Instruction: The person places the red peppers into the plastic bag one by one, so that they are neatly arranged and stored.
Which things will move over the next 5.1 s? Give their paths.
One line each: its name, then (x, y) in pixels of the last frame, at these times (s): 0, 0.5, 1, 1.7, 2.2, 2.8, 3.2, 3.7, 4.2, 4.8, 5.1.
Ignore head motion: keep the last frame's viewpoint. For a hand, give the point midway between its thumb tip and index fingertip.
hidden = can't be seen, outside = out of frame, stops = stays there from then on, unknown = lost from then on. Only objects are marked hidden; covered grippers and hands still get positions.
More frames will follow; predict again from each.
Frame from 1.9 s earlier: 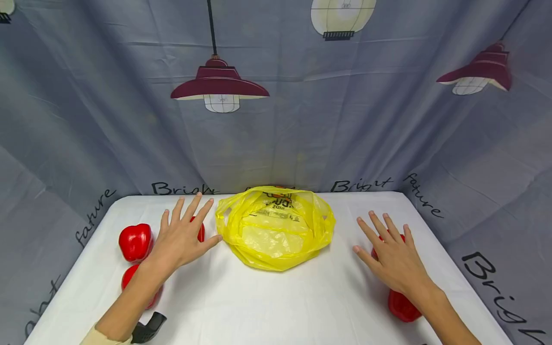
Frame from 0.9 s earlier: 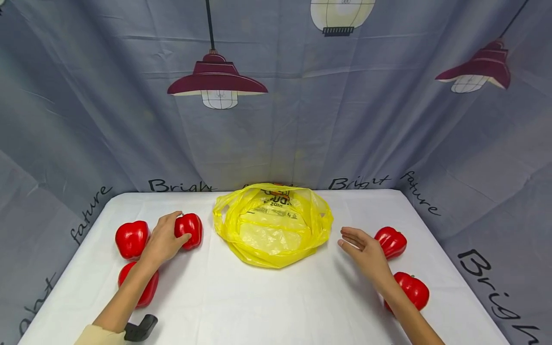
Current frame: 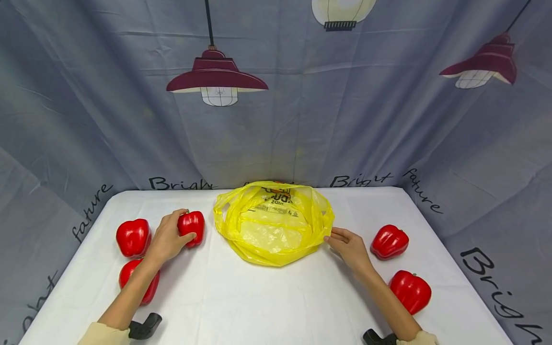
red bell pepper: (191, 228) (194, 228) (196, 220) (261, 205) (293, 204) (298, 204) stops
left hand: (197, 224) (200, 224) (201, 216) (267, 199) (299, 198) (305, 199) (305, 199) (306, 199) (304, 199) (297, 203) (281, 203)

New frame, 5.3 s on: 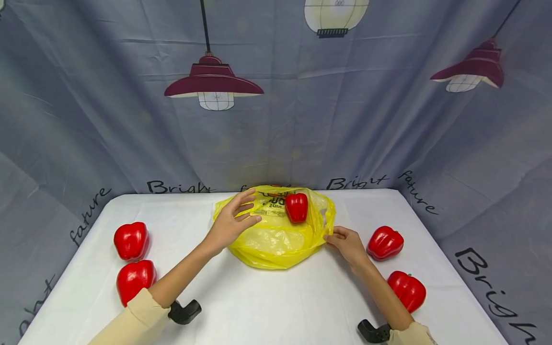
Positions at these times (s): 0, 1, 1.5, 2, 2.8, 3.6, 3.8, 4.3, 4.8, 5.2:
red bell pepper: (136, 283) (136, 283) (136, 283) (136, 285) (186, 247) (241, 216) (251, 215) (268, 210) (270, 207) (273, 207)
left hand: (265, 203) (148, 233) (137, 261) (140, 271) (188, 238) (246, 209) (256, 206) (275, 202) (277, 199) (280, 199)

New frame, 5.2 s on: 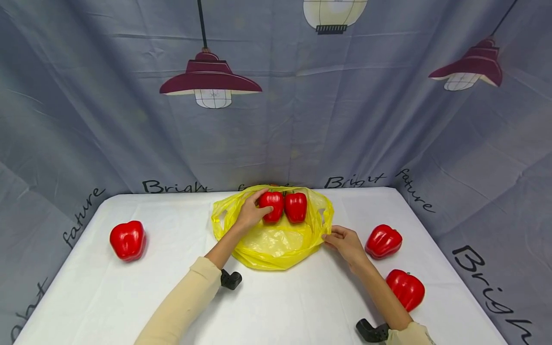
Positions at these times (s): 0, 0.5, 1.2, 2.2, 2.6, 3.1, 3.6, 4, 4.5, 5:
left hand: (278, 198) (278, 197) (277, 197) (254, 204) (231, 208) (199, 207) (161, 210) (131, 217) (119, 226) (122, 231)

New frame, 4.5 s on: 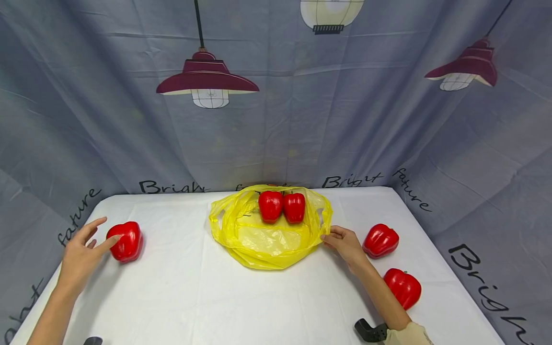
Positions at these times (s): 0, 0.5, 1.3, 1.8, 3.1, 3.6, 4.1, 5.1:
red bell pepper: (124, 241) (124, 241) (124, 242) (125, 242) (194, 212) (222, 206) (236, 206) (248, 202)
left hand: (115, 227) (118, 232) (122, 233) (124, 233) (195, 205) (225, 200) (239, 200) (251, 196)

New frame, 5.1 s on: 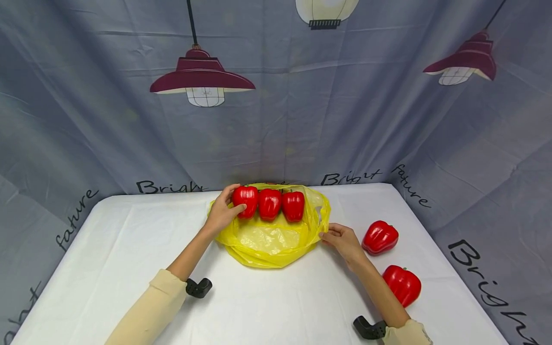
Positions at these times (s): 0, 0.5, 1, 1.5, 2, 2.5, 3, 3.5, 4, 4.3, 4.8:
left hand: (249, 195) (249, 199) (248, 199) (236, 205) (225, 222) (226, 233) (236, 233) stops
right hand: (328, 231) (328, 231) (329, 231) (329, 231) (329, 231) (329, 231) (327, 232) (330, 234) (357, 234) (394, 244) (411, 262)

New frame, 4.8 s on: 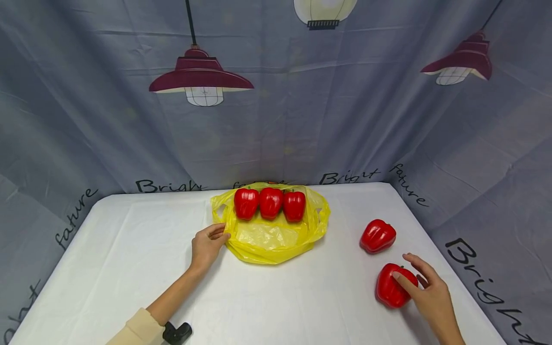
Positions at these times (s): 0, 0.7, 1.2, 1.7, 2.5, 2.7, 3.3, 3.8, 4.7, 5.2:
red bell pepper: (396, 286) (397, 286) (396, 286) (385, 271) (323, 240) (304, 235) (273, 227) (263, 230) (258, 231) (255, 231)
right hand: (409, 261) (405, 270) (404, 273) (390, 259) (329, 231) (309, 225) (278, 217) (268, 221) stops

